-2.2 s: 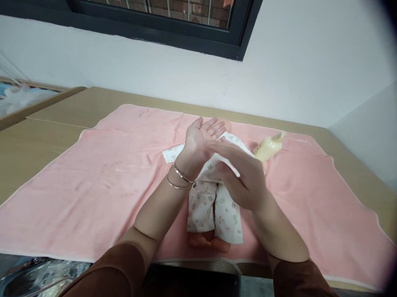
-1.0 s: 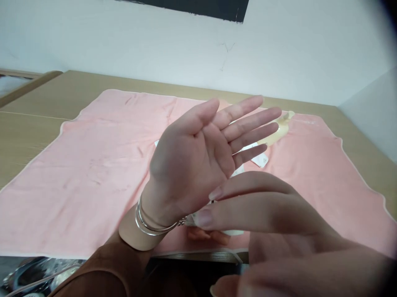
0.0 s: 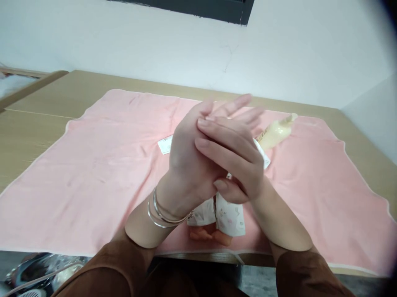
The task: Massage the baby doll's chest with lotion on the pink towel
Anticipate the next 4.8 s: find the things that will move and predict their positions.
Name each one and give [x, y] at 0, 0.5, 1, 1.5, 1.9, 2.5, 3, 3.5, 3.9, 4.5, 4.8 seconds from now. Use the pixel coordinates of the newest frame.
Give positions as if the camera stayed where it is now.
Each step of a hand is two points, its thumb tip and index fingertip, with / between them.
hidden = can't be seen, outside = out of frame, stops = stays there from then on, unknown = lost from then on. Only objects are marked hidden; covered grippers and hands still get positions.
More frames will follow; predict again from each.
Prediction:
baby doll in white patterned pajamas: [216, 202] [216, 202] [214, 168] [213, 170] [214, 172] [219, 182] [215, 167] [218, 161] [218, 160] [224, 160] [224, 160]
left hand: [206, 102]/[240, 100] [213, 109]/[221, 111] [194, 116]/[203, 115] [200, 119]/[207, 117] [216, 127]/[217, 120] [217, 127]/[215, 120] [217, 128]/[215, 126] [218, 128]/[218, 122] [215, 129]/[216, 125] [216, 129]/[216, 126] [217, 129]/[215, 121]
right hand: [213, 207]/[179, 160] [214, 131]/[207, 125] [211, 139]/[205, 130] [212, 137]/[205, 129] [223, 129]/[228, 122] [225, 129]/[227, 129] [225, 129]/[225, 131] [223, 129]/[226, 122] [222, 130]/[223, 130] [223, 131]/[224, 135] [224, 130]/[227, 121]

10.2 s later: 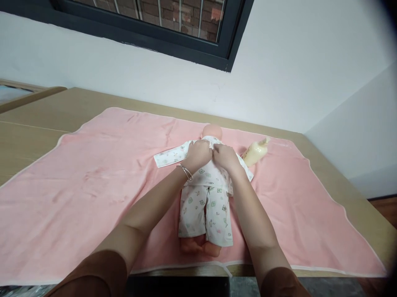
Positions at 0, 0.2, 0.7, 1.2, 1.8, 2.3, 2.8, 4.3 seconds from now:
left hand: [208, 148]/[209, 149] [208, 147]/[208, 147] [208, 145]/[206, 140] [206, 142]/[206, 134] [206, 141]/[208, 139] [230, 141]/[233, 140] [254, 136]/[266, 138] unknown
right hand: [215, 149]/[211, 152] [216, 149]/[210, 147] [216, 145]/[217, 142] [212, 146]/[212, 136] [208, 148]/[211, 140] [243, 144]/[238, 128] [261, 137]/[254, 138] [300, 156]/[291, 125]

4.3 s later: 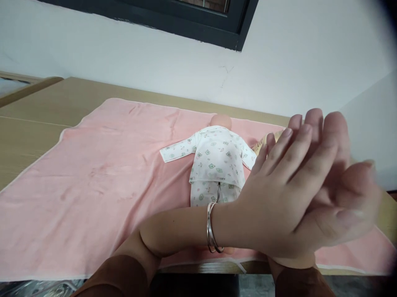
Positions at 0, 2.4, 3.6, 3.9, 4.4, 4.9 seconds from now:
right hand: [361, 157]/[341, 112] [286, 158]/[258, 135] [212, 146]/[208, 135] [220, 139]/[226, 132] [219, 140]/[219, 133] [219, 142]/[219, 133]

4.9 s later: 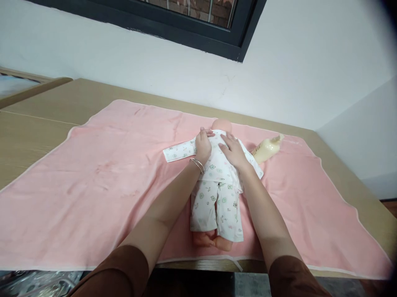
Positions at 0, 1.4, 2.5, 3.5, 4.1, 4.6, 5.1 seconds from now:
left hand: [199, 124]/[212, 134] [221, 141]/[218, 137] [217, 138]/[217, 137] [220, 138]/[218, 135] [221, 154]/[219, 152] [219, 143]/[218, 141] [225, 150]/[218, 145]
right hand: [219, 145]/[220, 137] [226, 143]/[225, 140] [224, 143]/[225, 137] [225, 143]/[224, 136] [226, 151]/[223, 154] unknown

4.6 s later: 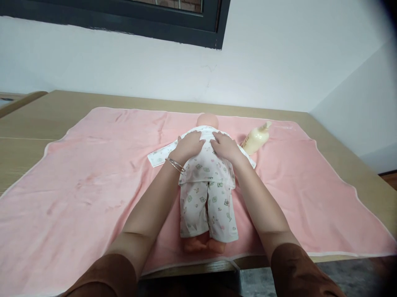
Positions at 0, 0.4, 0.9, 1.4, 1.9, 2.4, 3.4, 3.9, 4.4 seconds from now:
left hand: [204, 139]/[204, 138] [210, 146]/[204, 141] [205, 161]/[204, 152] unknown

